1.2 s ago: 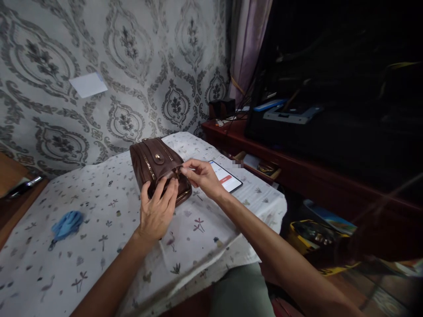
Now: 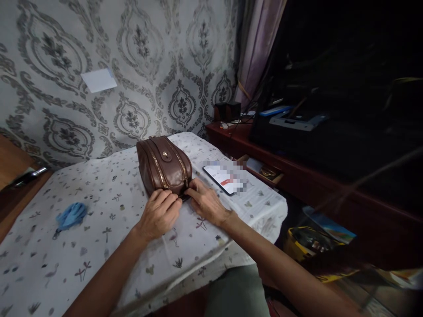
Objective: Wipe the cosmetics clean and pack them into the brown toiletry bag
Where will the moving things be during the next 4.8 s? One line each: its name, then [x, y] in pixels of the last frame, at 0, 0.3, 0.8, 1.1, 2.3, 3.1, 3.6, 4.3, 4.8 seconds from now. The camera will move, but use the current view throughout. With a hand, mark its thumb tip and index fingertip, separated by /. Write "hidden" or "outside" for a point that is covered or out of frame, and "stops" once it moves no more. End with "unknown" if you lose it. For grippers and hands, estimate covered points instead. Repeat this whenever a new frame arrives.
left hand: [177, 203]/[182, 202] [176, 205]/[183, 203] [173, 195]/[173, 178] [163, 188]/[159, 169] [147, 176]/[150, 166] [148, 178]/[151, 171] [145, 159]/[147, 156] [142, 151]/[143, 149] [150, 178]/[149, 172]
right hand: [194, 197]/[184, 196] [192, 201]/[182, 200] [222, 185]/[218, 170] [221, 186]/[231, 169] [184, 156]/[180, 157] [193, 140]/[189, 149] [183, 147]/[182, 143] [188, 138]/[190, 135] [218, 178]/[223, 161]

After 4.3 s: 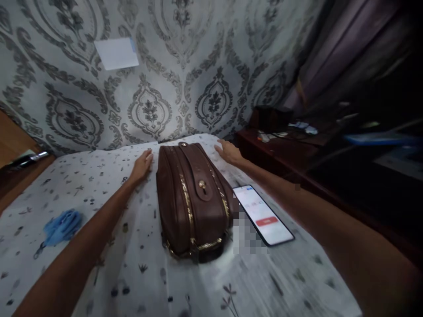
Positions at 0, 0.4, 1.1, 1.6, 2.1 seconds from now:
black smartphone: [262, 214] [261, 214] [301, 264] outside [116, 288]
crumpled blue cloth: [63, 227] [63, 227] [52, 230] outside outside
left hand: [154, 154]/[156, 150] [159, 206]/[159, 192] [94, 240]/[103, 221] [10, 246]/[23, 232] [73, 248]/[86, 227]
right hand: [215, 146]/[217, 141] [255, 221]/[264, 195] [306, 263]/[288, 232] outside/[160, 262] [124, 310]/[129, 259]

